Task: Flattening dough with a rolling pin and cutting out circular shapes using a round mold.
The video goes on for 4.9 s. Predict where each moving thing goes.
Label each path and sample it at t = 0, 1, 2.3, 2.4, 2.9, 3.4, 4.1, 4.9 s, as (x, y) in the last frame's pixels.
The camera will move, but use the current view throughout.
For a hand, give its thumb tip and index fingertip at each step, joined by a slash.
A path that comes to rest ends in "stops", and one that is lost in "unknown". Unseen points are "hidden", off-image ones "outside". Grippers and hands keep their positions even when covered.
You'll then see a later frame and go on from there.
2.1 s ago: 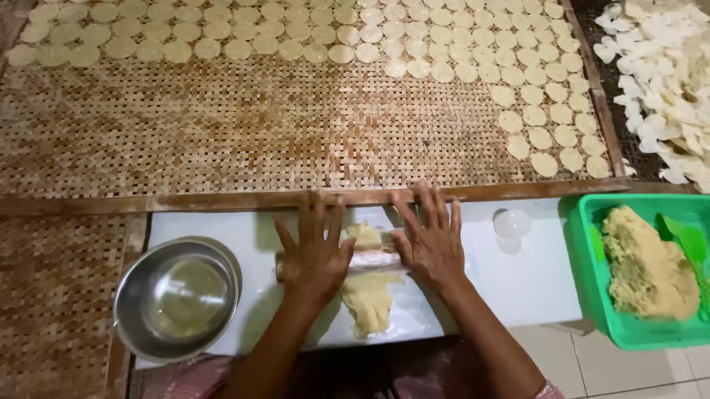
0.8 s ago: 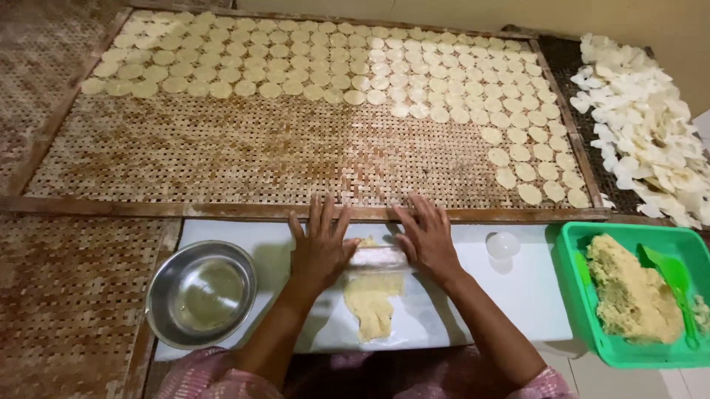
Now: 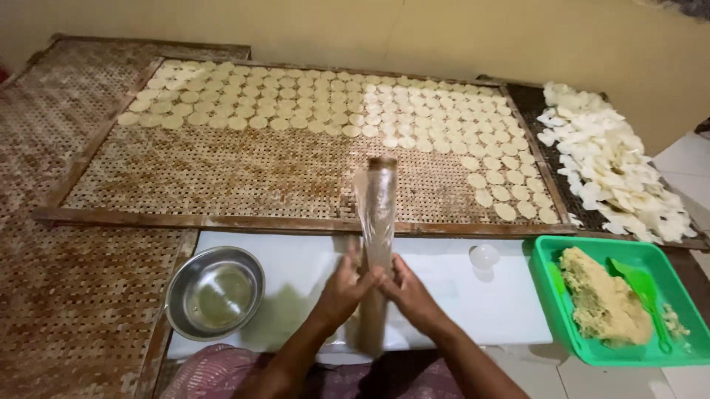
plastic-wrapped wooden rolling pin: (377, 255) (363, 340) (357, 281) (358, 282) (361, 303) (365, 323) (361, 277) (368, 308)
left hand: (379, 272)/(355, 240) (373, 355)/(363, 316) (349, 237)/(357, 209) (348, 236)/(356, 209) (362, 276)/(359, 244) (372, 308)/(360, 279) (358, 239)/(351, 212) (361, 327)/(360, 295)
right hand: (377, 273)/(379, 253) (406, 355)/(396, 316) (381, 250)/(381, 226) (379, 252)/(380, 227) (384, 283)/(385, 250) (390, 316)/(397, 276) (382, 242)/(385, 218) (392, 310)/(398, 274)

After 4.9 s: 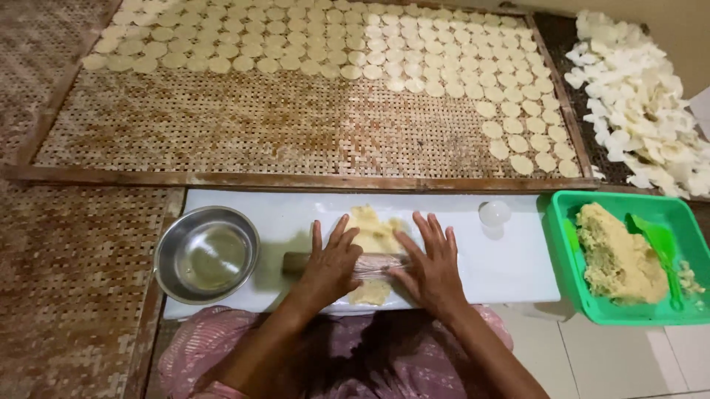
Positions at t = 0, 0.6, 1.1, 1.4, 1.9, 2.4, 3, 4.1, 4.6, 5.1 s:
plastic-wrapped wooden rolling pin: (364, 266) (328, 194) (325, 199) (324, 200) (322, 205) (325, 208) (326, 211) (359, 277) (354, 250) (354, 266)
left hand: (357, 284)/(356, 253) (328, 221)/(306, 191) (325, 228)/(308, 196) (322, 225)/(304, 196) (321, 230)/(303, 201) (325, 232)/(309, 204) (326, 236)/(311, 207) (357, 296)/(356, 266) (363, 232)/(355, 192) (355, 250)/(342, 219)
right hand: (389, 268)/(396, 231) (369, 298)/(375, 287) (378, 231)/(374, 229) (373, 220)/(369, 210) (378, 253)/(375, 246) (420, 232)/(405, 223) (399, 227)/(395, 225) (399, 297)/(398, 257) (387, 242)/(387, 210) (389, 252)/(390, 221)

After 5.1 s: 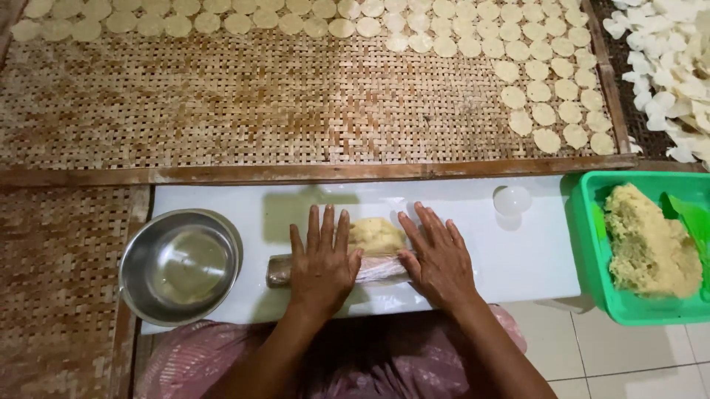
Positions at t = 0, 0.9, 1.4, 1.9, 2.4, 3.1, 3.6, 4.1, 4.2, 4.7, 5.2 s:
plastic-wrapped wooden rolling pin: (359, 267) (369, 301) (372, 287) (357, 259) (355, 243) (352, 283) (349, 293) (356, 310) (361, 306) (376, 290) (364, 276)
left hand: (360, 249)/(345, 214) (343, 311)/(351, 278) (352, 303)/(356, 266) (356, 236)/(344, 194) (348, 200)/(338, 170) (345, 264)/(324, 235) (345, 288)/(322, 255) (334, 311)/(333, 284) (330, 321)/(331, 294) (350, 309)/(350, 276) (359, 258)/(339, 213)
right hand: (399, 251)/(401, 215) (421, 315)/(411, 280) (418, 311)/(412, 268) (397, 242)/(396, 207) (390, 209)/(388, 176) (389, 258)/(393, 222) (388, 285)/(403, 243) (413, 314)/(399, 283) (416, 317)/(404, 283) (441, 307)/(430, 269) (402, 264)/(405, 227)

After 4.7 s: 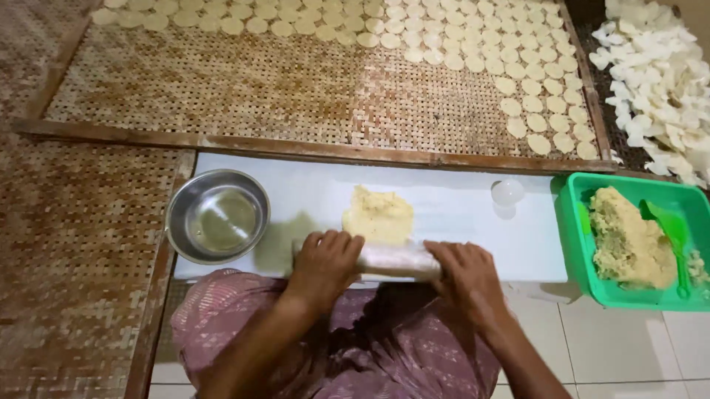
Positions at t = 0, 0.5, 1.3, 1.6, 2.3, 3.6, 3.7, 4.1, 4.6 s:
plastic-wrapped wooden rolling pin: (379, 260) (370, 246) (370, 257) (371, 270) (375, 215) (369, 217) (368, 218) (370, 227) (365, 234)
left hand: (355, 276)/(358, 245) (367, 231)/(353, 189) (363, 257)/(345, 215) (344, 286)/(343, 256) (368, 209)/(359, 165) (354, 203)/(345, 168) (355, 204)/(342, 173) (355, 214)/(338, 188) (350, 229)/(334, 202)
right hand: (436, 282)/(428, 245) (403, 239)/(408, 208) (399, 263)/(404, 225) (420, 287)/(407, 249) (405, 212)/(409, 178) (410, 208)/(409, 180) (411, 210)/(412, 182) (412, 221)/(418, 196) (407, 236)/(414, 206)

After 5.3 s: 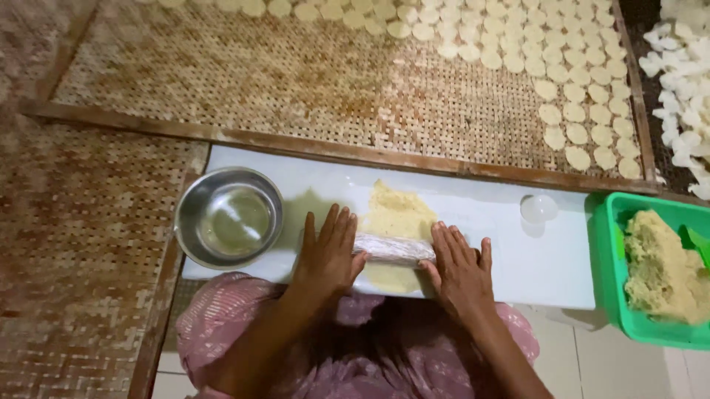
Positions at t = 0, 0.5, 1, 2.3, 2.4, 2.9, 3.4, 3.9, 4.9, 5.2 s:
plastic-wrapped wooden rolling pin: (386, 248) (380, 255) (375, 260) (379, 218) (378, 215) (379, 258) (388, 265) (405, 191) (393, 211) (397, 205)
left hand: (369, 255)/(355, 218) (371, 223)/(363, 188) (366, 235)/(359, 198) (360, 165)/(358, 133) (357, 160)/(356, 128) (362, 233)/(356, 203) (358, 278)/(360, 245) (374, 203)/(385, 171) (357, 216)/(370, 189) (386, 168)/(380, 132)
right hand: (422, 262)/(433, 225) (421, 237)/(416, 210) (415, 248)/(417, 217) (414, 179)/(420, 155) (410, 175)/(421, 149) (404, 253)/(409, 220) (423, 285)/(424, 247) (436, 219)/(439, 181) (418, 232)/(422, 200) (431, 201)/(437, 173)

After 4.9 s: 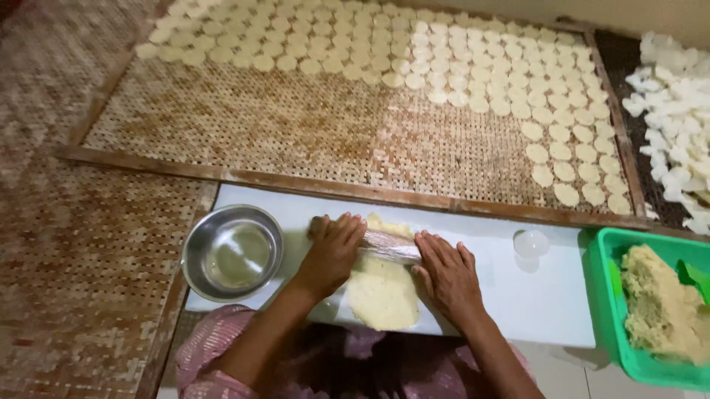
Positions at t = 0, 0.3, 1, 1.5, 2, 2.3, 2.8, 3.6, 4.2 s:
plastic-wrapped wooden rolling pin: (388, 246) (392, 240) (384, 243) (386, 261) (389, 279) (394, 293) (392, 268) (390, 238) (395, 257)
left hand: (354, 251)/(366, 225) (381, 205)/(374, 172) (370, 215)/(368, 181) (369, 242)/(360, 207) (365, 292)/(357, 264) (373, 311)/(367, 271) (388, 259)/(375, 214) (366, 193)/(378, 165) (375, 230)/(375, 193)
right hand: (413, 266)/(416, 235) (425, 236)/(430, 209) (420, 243)/(429, 216) (415, 278)/(431, 244) (429, 304)/(429, 268) (431, 320)/(438, 284) (426, 260)/(435, 230) (420, 203)/(426, 176) (425, 235)/(429, 207)

